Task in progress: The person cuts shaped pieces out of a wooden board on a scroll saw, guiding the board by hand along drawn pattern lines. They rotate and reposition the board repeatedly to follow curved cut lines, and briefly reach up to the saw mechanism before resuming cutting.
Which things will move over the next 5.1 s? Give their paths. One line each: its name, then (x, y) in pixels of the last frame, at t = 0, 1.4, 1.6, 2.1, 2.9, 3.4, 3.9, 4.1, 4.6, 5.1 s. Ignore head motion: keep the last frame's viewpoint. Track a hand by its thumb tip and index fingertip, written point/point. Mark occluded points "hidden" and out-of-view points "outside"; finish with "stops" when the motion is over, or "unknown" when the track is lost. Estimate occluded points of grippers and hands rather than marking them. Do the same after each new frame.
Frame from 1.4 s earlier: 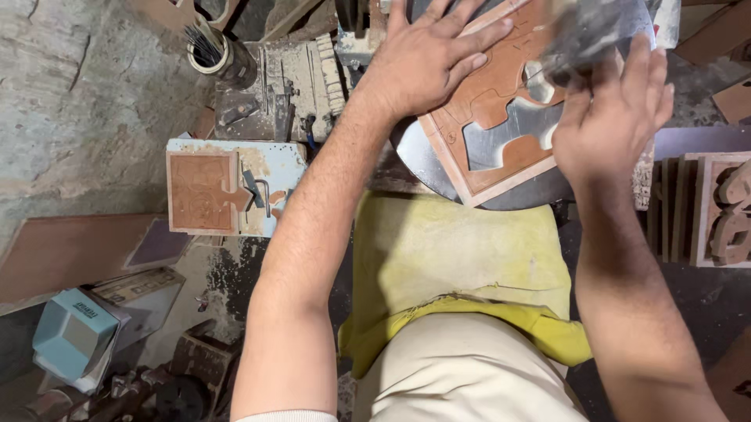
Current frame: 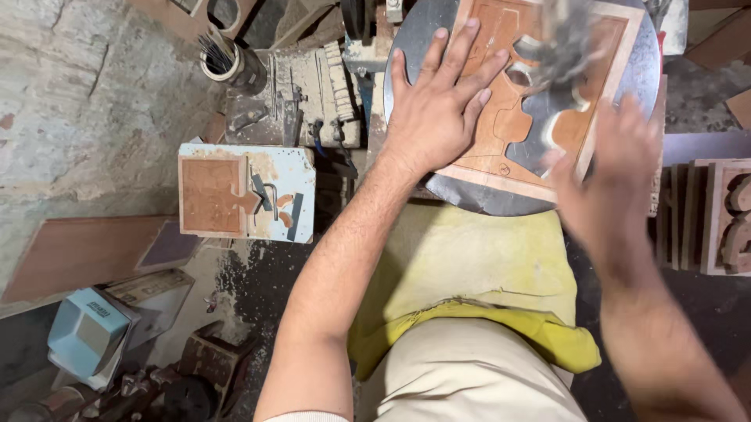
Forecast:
wooden board with drawn patterns and cutouts: (534, 84) (518, 86) (520, 83) (517, 82) (518, 87) (510, 84) (507, 75) (509, 78) (506, 77) (510, 71)
left hand: (482, 93)/(504, 54) (481, 107)/(490, 59) (479, 114)/(490, 66) (473, 110)/(486, 69) (475, 121)/(479, 73) (479, 145)/(479, 94) (493, 169)/(483, 111) (500, 168)/(485, 111) (504, 168)/(485, 109) (494, 162)/(485, 98)
right hand: (551, 155)/(605, 105) (569, 183)/(592, 83) (573, 180)/(606, 68) (572, 167)/(604, 74) (574, 103)/(597, 46) (592, 82)/(575, 48) (586, 65)/(573, 48) (579, 71)/(571, 50) (594, 52)/(578, 39) (593, 64)/(576, 53)

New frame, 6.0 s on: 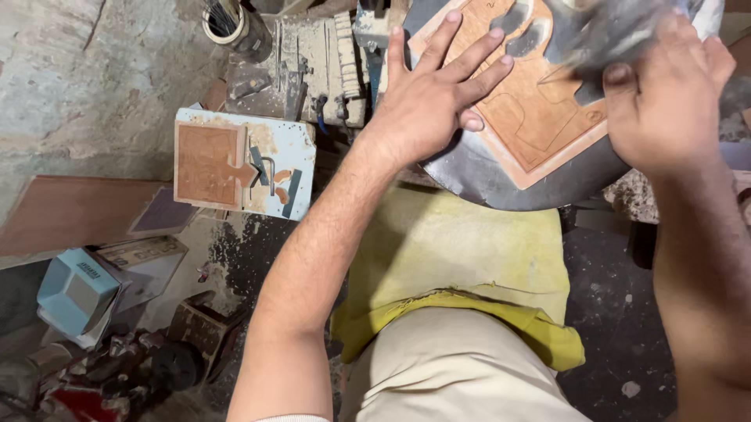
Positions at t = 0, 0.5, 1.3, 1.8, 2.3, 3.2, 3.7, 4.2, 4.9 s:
wooden board with drawn patterns and cutouts: (537, 59) (554, 53) (559, 53) (562, 50) (574, 45) (585, 42) (586, 45) (597, 48) (596, 62)
left hand: (480, 117)/(512, 61) (469, 106)/(505, 52) (491, 113)/(485, 58) (491, 104)/(490, 49) (493, 95)/(493, 40) (495, 79)/(505, 26) (495, 73)/(512, 20) (498, 61)/(519, 15) (508, 34)/outside
right hand: (630, 86)/(636, 48) (600, 60)/(598, 26) (609, 76)/(634, 8) (608, 72)/(638, 25) (615, 73)/(648, 11) (612, 75)/(660, 17) (612, 79)/(656, 33) (599, 112)/(659, 60) (542, 191)/(644, 105)

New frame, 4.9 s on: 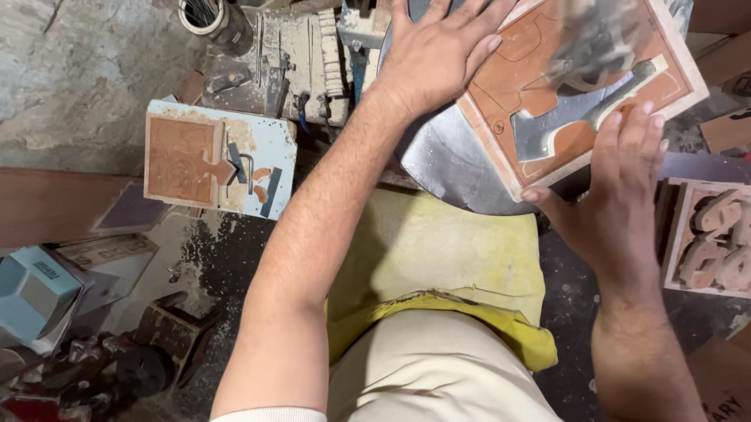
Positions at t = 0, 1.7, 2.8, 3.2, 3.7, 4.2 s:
wooden board with drawn patterns and cutouts: (575, 73) (569, 88) (575, 69) (572, 61) (562, 54) (547, 51)
left hand: (492, 41)/outside (515, 14)/(511, 4) (479, 43)/outside (472, 54)/(500, 12) (470, 58)/(495, 16) (465, 71)/(481, 21)
right hand: (521, 196)/(618, 116) (482, 194)/(584, 147) (541, 186)/(605, 101) (562, 181)/(603, 83) (571, 174)/(609, 68) (575, 154)/(607, 78)

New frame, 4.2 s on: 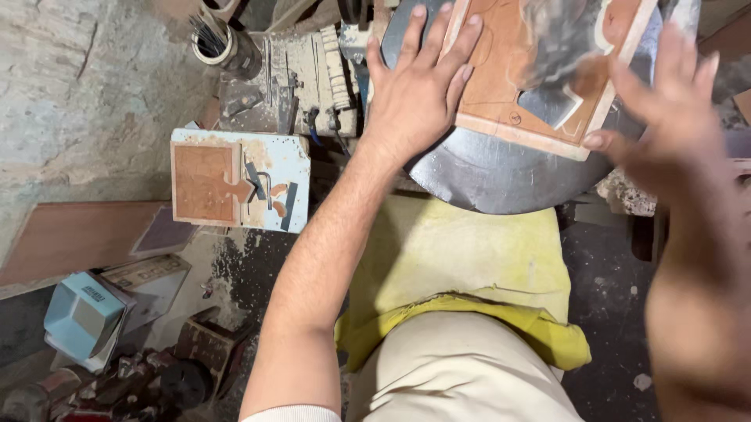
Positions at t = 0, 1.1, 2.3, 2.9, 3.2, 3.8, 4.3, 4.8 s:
wooden board with drawn patterns and cutouts: (546, 45) (532, 37) (490, 44) (478, 53) (467, 58) (460, 63) (461, 60) (459, 52)
left hand: (465, 73)/(476, 23) (466, 71)/(471, 19) (471, 108)/(484, 59) (484, 172)/(485, 83) (491, 178)/(487, 84) (508, 179)/(487, 90) (509, 178)/(488, 85) (509, 172)/(488, 79)
right hand: (585, 145)/(612, 65) (572, 132)/(617, 65) (595, 97)/(591, 50) (560, 97)/(581, 44) (551, 93)/(578, 30) (564, 89)/(557, 56) (563, 81)/(567, 34) (568, 76)/(572, 23)

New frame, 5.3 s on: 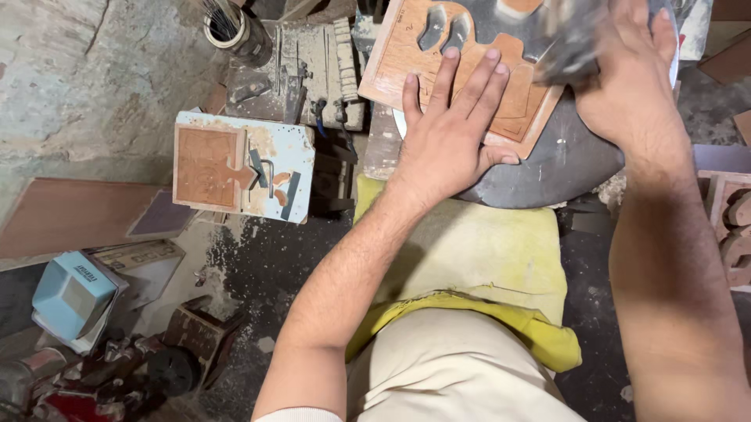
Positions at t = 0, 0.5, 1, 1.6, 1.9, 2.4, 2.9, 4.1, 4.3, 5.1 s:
wooden board with drawn patterns and cutouts: (474, 45) (474, 40) (476, 36) (478, 32) (480, 30) (481, 27) (474, 23) (456, 119) stops
left hand: (512, 164)/(503, 67) (515, 160)/(504, 61) (516, 155)/(508, 54) (519, 147)/(510, 46) (518, 145)/(511, 43) (516, 140)/(512, 35) (525, 131)/(506, 37) (496, 99)/(506, 42) (498, 89)/(511, 42) (497, 80)/(512, 36)
right hand: (575, 73)/(573, 35) (580, 72)/(578, 35) (596, 69)/(584, 52) (606, 64)/(601, 41) (598, 61)/(594, 41) (608, 60)/(596, 29) (536, 117)/(555, 72) (564, 85)/(562, 61) (566, 84)/(567, 65) (500, 167)/(570, 79)

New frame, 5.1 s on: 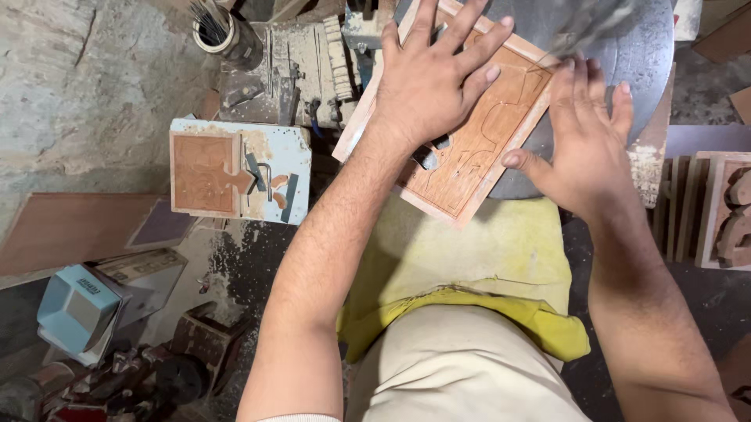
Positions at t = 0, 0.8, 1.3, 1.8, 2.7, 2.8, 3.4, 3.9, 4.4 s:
left hand: (491, 70)/(504, 25) (491, 63)/(504, 15) (493, 57)/(504, 8) (493, 50)/(504, 2) (494, 42)/outside (494, 41)/outside (492, 39)/outside (490, 44)/outside (487, 47)/outside
right hand: (499, 158)/(565, 66) (506, 151)/(569, 57) (513, 145)/(557, 54) (517, 141)/(556, 46) (521, 135)/(546, 50) (521, 133)/(550, 49) (527, 128)/(550, 41) (527, 120)/(550, 52) (532, 114)/(552, 48)

